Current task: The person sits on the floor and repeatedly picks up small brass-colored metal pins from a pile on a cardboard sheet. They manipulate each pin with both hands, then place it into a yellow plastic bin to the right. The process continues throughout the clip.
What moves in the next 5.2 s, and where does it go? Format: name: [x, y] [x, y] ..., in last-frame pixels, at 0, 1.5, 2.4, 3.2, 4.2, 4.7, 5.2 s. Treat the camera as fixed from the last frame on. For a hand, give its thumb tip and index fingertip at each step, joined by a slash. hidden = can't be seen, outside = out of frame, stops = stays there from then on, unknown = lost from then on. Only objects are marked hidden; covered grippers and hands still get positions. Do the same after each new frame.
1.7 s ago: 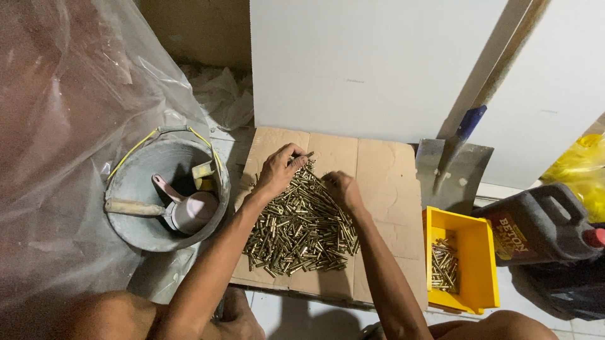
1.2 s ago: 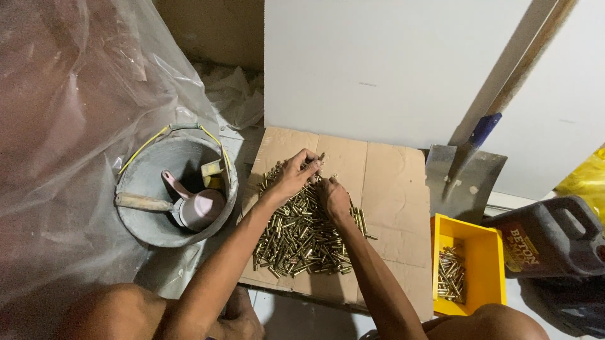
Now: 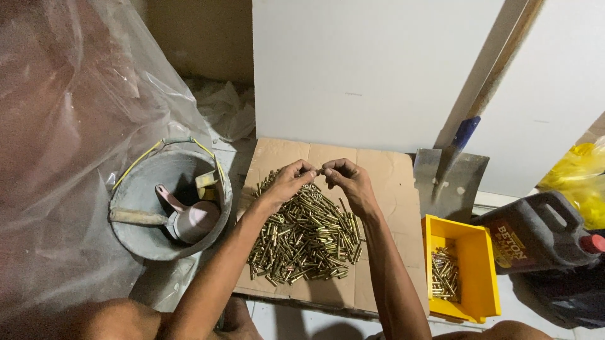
brass-colored metal pin: [316, 172] [303, 168] [303, 171] [302, 171] [322, 170] stops
left hand: [315, 175]/[315, 174] [312, 167]/[309, 164] [309, 168]/[305, 166] [314, 173]/[310, 167] [323, 168]/[321, 165] [325, 174]/[323, 169] [327, 175]/[323, 169]
right hand: [325, 170]/[325, 166] [321, 171]/[322, 161] [341, 206]/[335, 199] [338, 208]/[340, 204] [328, 175]/[329, 167] [330, 175]/[331, 169] [335, 172]/[335, 170]

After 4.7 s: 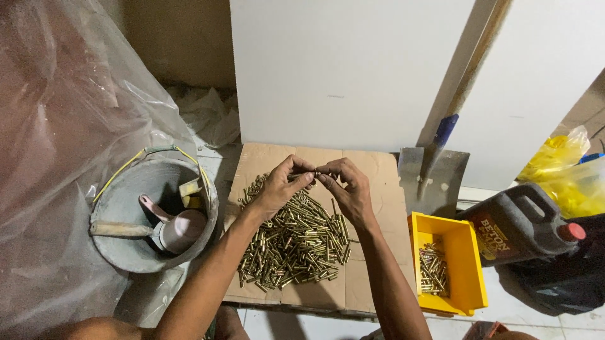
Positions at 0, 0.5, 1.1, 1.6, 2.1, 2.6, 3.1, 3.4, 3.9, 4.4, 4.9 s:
right hand: [316, 176]/[317, 170] [322, 173]/[322, 170] [324, 177]/[322, 170] [320, 176]/[322, 166] [322, 176]/[325, 179] [323, 182]/[323, 181] [322, 182]/[325, 176] [326, 181]/[330, 180] [328, 181]/[332, 170] stops

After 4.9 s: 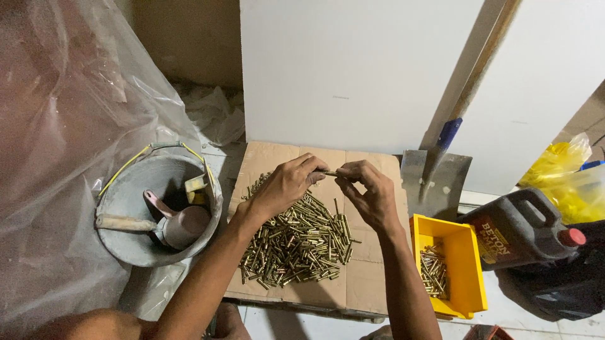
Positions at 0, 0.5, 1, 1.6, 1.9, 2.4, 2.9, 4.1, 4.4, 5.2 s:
right hand: [337, 180]/[336, 173] [338, 178]/[337, 172] [339, 176]/[339, 171] [338, 177]/[339, 171] [343, 176]/[344, 171] [346, 174]/[349, 169] [340, 178]/[344, 169] stops

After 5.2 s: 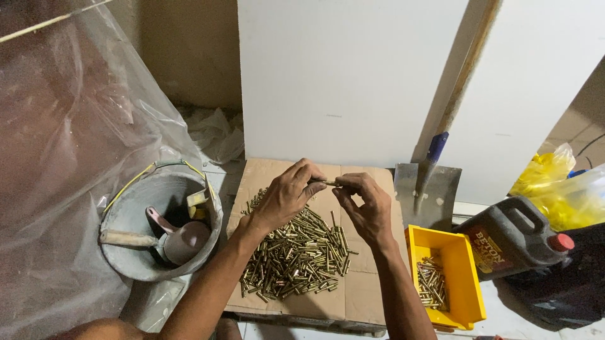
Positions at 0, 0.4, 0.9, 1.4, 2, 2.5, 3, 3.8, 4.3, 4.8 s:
brass-colored metal pin: [329, 183] [330, 184] [327, 179] [328, 183] [330, 188] [329, 187] [331, 187] [330, 191] [342, 189] hidden
left hand: [324, 185]/[321, 182] [325, 187]/[321, 187] [324, 181]/[321, 179] [324, 182]/[318, 180] [327, 189]/[321, 188] [325, 190]/[321, 189] [325, 185]/[320, 182] [325, 195]/[320, 193] [341, 192]/[336, 189] [336, 191]/[331, 191]
right hand: [334, 191]/[336, 182] [338, 188]/[341, 182] [339, 186]/[343, 179] [340, 186]/[340, 180] [338, 194]/[339, 187] [340, 190]/[341, 187] [338, 189]/[341, 183] [338, 189]/[340, 192] [348, 192]/[350, 185] [450, 215]/[455, 213]

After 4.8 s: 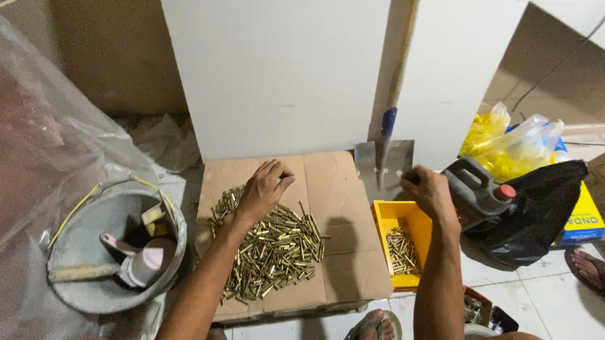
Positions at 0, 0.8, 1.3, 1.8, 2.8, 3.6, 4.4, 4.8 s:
left hand: [293, 178]/[289, 179] [263, 225]/[256, 215] [259, 238]/[256, 228] [257, 234]/[253, 229] [253, 215]/[254, 211] [254, 207]/[253, 212] [261, 214]/[259, 200] [256, 223]/[256, 212]
right hand: [404, 182]/[408, 179] [300, 228]/[295, 213] [283, 238]/[277, 228] [288, 228]/[279, 222] [301, 217]/[299, 212] [288, 223]/[289, 219] [296, 203]/[297, 209] [302, 211]/[303, 208]

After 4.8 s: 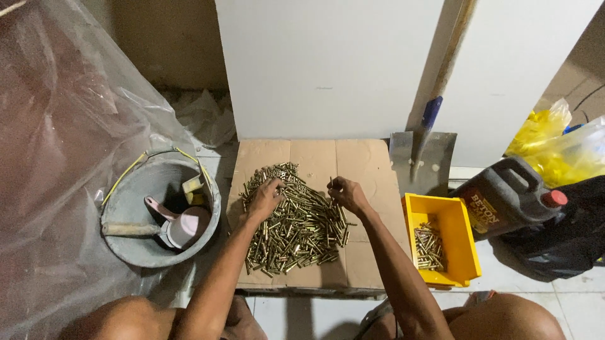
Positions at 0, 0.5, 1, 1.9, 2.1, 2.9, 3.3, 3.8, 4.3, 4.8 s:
brass-colored metal pin: [332, 183] [333, 176] [312, 170] [305, 154] [304, 154] [299, 142] [273, 154] [267, 167] stops
left hand: [283, 198]/[283, 187] [277, 193]/[280, 181] [284, 166]/[283, 155] [293, 142]/[289, 140] [296, 144]/[293, 142] [302, 141]/[301, 141] [273, 160]/[274, 156] [266, 169]/[268, 171] [267, 170]/[269, 168] [265, 163]/[267, 164]
right hand: [329, 191]/[330, 188] [330, 184]/[332, 180] [310, 180]/[314, 177] [312, 165]/[311, 160] [311, 163]/[310, 158] [308, 155]/[312, 150] [310, 174]/[309, 173] [293, 190]/[285, 186] [291, 189]/[282, 189] [289, 194]/[280, 191]

